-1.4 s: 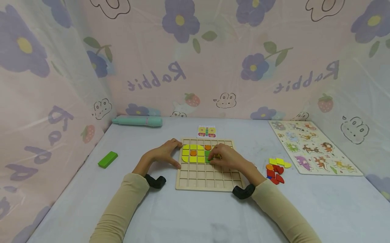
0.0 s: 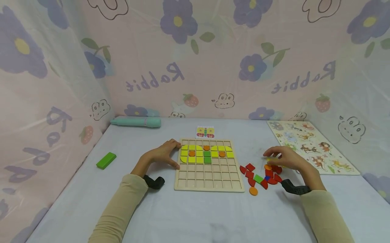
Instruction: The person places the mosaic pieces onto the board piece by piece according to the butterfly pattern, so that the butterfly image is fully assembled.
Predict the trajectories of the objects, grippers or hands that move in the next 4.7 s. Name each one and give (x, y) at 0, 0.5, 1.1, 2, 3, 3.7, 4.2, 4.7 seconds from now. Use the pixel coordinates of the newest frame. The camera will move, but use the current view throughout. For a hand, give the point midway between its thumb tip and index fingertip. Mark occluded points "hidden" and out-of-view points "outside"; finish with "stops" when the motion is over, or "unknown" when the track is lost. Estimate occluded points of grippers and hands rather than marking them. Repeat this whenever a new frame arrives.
yellow square mosaic piece: (269, 160) (269, 159) (252, 156) (216, 160) stops
yellow square mosaic piece: (278, 161) (278, 161) (278, 161) (278, 161) hidden (278, 161) (249, 156) (223, 161)
right hand: (268, 161) (270, 160) (254, 157) (216, 163) (262, 153) (279, 162) (252, 158) (226, 163)

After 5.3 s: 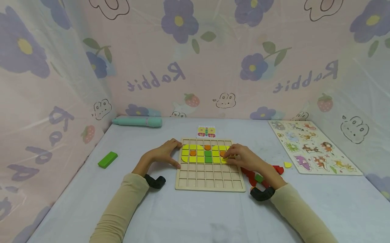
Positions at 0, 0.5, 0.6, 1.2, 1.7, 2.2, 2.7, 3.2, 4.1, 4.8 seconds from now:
yellow quarter-circle mosaic piece: (288, 165) (288, 165) (287, 165) (287, 164) (285, 168) (282, 165) (265, 157) (235, 161) (231, 160) (232, 160)
right hand: (228, 162) (268, 156) (275, 158) (289, 166) (285, 166) (284, 168) (267, 160) (236, 162) (234, 162) (244, 167)

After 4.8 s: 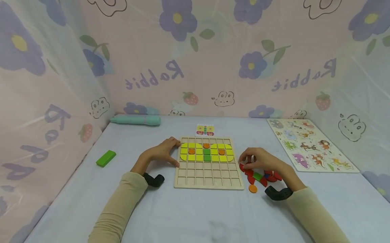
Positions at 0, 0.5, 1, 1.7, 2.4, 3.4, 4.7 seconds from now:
red quarter-circle mosaic piece: (242, 167) (241, 163) (242, 162) (242, 164) (196, 160) (183, 165) (183, 165)
right hand: (243, 165) (243, 165) (243, 165) (243, 166) (198, 163) (184, 168) (250, 163)

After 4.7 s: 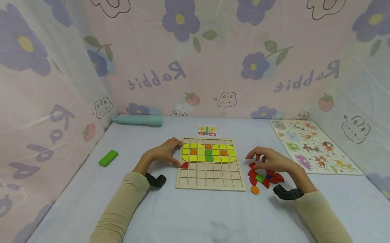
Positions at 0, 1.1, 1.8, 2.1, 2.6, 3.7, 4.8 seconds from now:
red square mosaic piece: (252, 166) (224, 160) (193, 164) stops
red square mosaic piece: (252, 174) (252, 174) (252, 174) (252, 174) hidden (251, 173) (246, 162)
right hand: (252, 164) (226, 162) (194, 167) (193, 168) (210, 161) (252, 174) (247, 165)

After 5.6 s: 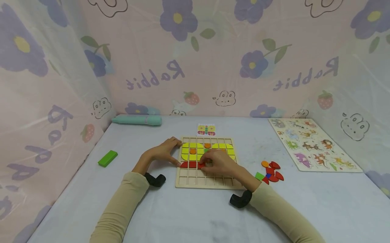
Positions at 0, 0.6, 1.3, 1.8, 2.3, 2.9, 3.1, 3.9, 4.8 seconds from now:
green square mosaic piece: (260, 176) (260, 176) (260, 176) (259, 177) (254, 168) (217, 164) (211, 164) stops
right hand: (202, 168) (203, 168) (252, 168) (260, 179) (256, 171) (218, 165) (212, 165) (211, 168) (266, 162)

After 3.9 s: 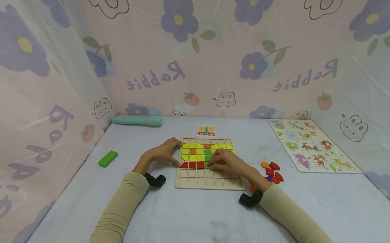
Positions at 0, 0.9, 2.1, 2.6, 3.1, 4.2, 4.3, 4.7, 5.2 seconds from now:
red square mosaic piece: (269, 171) (269, 171) (261, 167) (226, 164) (218, 165) stops
right hand: (211, 168) (266, 162) (264, 169) (228, 166) (220, 168) (263, 164) (267, 167) (273, 169) (275, 168)

